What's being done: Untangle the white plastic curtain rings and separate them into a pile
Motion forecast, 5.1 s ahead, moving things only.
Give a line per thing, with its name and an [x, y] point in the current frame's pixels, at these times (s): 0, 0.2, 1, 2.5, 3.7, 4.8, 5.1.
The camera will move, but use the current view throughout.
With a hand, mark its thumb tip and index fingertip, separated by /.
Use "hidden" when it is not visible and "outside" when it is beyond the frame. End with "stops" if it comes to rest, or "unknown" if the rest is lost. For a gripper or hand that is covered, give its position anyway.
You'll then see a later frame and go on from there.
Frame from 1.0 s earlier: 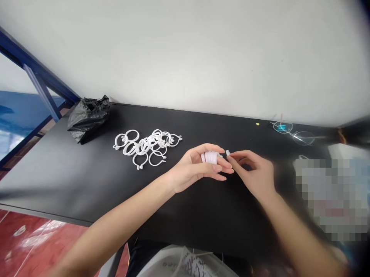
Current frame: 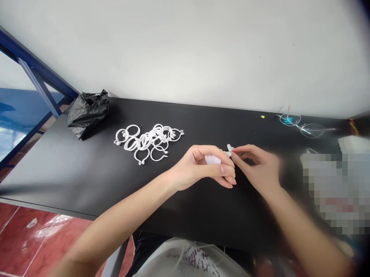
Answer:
stack of white curtain rings: [213, 160] [218, 164] [226, 164] [225, 165] [225, 163] [223, 160] [229, 165]
small bunch of white curtain rings: [230, 151] [229, 152] [233, 146] [255, 149] [259, 159] hidden hidden
left hand: [234, 171]/[230, 168] [225, 168]/[226, 173] [220, 138]/[254, 152] [240, 171]/[261, 158] [231, 158]/[245, 145] [240, 168]/[247, 161] [230, 159]/[257, 144]
right hand: [231, 153]/[232, 153] [231, 153]/[232, 153] [238, 156]/[236, 154] [255, 156]/[258, 154] [256, 171]/[261, 175] [252, 169]/[262, 162] [264, 164]/[260, 155]

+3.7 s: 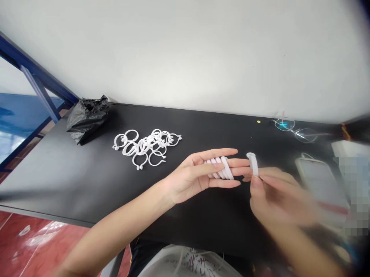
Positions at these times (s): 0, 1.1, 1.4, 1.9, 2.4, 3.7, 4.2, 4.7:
stack of white curtain rings: [220, 168] [218, 166] [222, 171] [228, 181] [233, 183] [212, 164] [203, 154] [214, 162]
left hand: [225, 163]/[239, 150] [234, 173]/[241, 166] [223, 165]/[248, 151] [215, 165]/[260, 157] [227, 182]/[267, 165] [231, 179]/[252, 163] [217, 156]/[232, 148] [215, 156]/[238, 147]
right hand: [250, 176]/[254, 179] [247, 174]/[255, 167] [257, 169]/[253, 161] [269, 173]/[267, 167] [271, 175]/[259, 180] [251, 170]/[244, 171] [248, 260]/[249, 274] [241, 169]/[236, 169]

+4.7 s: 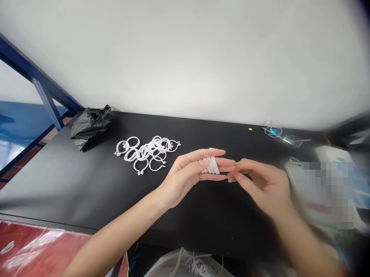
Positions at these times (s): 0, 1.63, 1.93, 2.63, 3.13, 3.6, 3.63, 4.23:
stack of white curtain rings: [209, 165] [209, 169] [210, 174] [212, 172] [215, 180] [215, 181] [215, 181] [213, 174]
left hand: [210, 160]/[228, 153] [217, 186]/[229, 204] [232, 196]/[234, 203] [210, 152]/[238, 175] [203, 147]/[238, 167] [207, 150]/[242, 170] [207, 150]/[243, 170] [233, 191]/[229, 189]
right hand: [234, 172]/[229, 171] [235, 245]/[237, 258] unknown

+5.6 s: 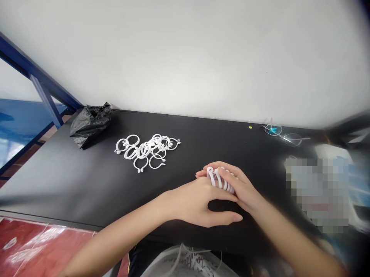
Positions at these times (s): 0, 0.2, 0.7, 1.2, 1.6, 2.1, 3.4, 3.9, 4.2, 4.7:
stack of white curtain rings: [220, 179] [224, 177] [217, 169] [216, 164] [212, 172] [212, 178] [213, 183] [213, 189] [211, 190] [207, 192]
left hand: [242, 222]/[243, 212] [240, 213]/[244, 215] [227, 182]/[212, 165] [214, 173]/[211, 155] [206, 174]/[211, 173] [211, 178]/[211, 177] [212, 181]/[210, 180] [218, 194]/[219, 184] [216, 189]/[218, 180] [210, 186]/[210, 184]
right hand: [216, 169]/[204, 170] [229, 187]/[204, 170] [220, 177]/[221, 184] [211, 174]/[213, 169] [205, 184]/[209, 188] [211, 173]/[202, 191] [205, 183]/[207, 206] [212, 198]/[212, 217] [215, 187]/[209, 216] [211, 194]/[200, 211]

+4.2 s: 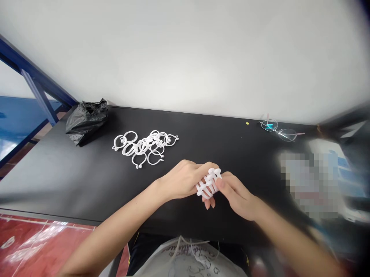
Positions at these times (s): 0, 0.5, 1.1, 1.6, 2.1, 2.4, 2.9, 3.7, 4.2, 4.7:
stack of white curtain rings: [209, 183] [205, 186] [204, 180] [212, 166] [214, 154] [215, 153] [218, 149] hidden hidden hidden
tangled pile of white curtain rings: [146, 146] [146, 146] [146, 146] [146, 146] [146, 146] [156, 147] [206, 156] [205, 160] [205, 159] [205, 154]
left hand: [214, 182]/[215, 174] [208, 180]/[208, 179] [211, 171]/[212, 181] [205, 173]/[209, 161] [135, 135]/[133, 125] [161, 157]/[162, 131] [203, 167]/[204, 138] [202, 176]/[204, 139] [198, 166]/[197, 135] [189, 148]/[190, 138]
right hand: [212, 180]/[207, 208] [209, 187]/[198, 204] [202, 195]/[195, 204] [209, 174]/[208, 184] [206, 162]/[199, 154] [206, 161]/[199, 154] [208, 157]/[209, 159] [202, 155]/[204, 141] [216, 146]/[213, 140] [210, 134]/[206, 128]

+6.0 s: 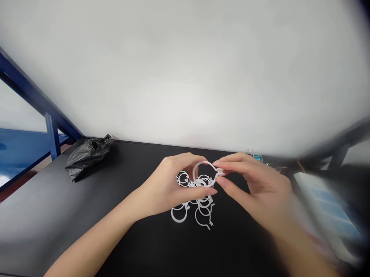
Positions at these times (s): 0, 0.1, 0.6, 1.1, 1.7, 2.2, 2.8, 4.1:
single white curtain ring: [205, 174] [203, 172] [204, 178] [199, 183] [198, 188] [149, 161] hidden [141, 173]
left hand: [216, 192]/[210, 171] [214, 191]/[209, 166] [214, 196]/[208, 171] [219, 196]/[209, 179] [220, 199]/[208, 187] [149, 163]/[151, 160] [169, 174]/[167, 166] [195, 204]/[193, 203]
right hand: [221, 176]/[217, 167] [221, 177]/[217, 171] [220, 181]/[217, 180] [218, 187]/[212, 187] [220, 191]/[212, 193] [207, 177]/[200, 169] [210, 196]/[211, 203] [220, 210]/[219, 217]

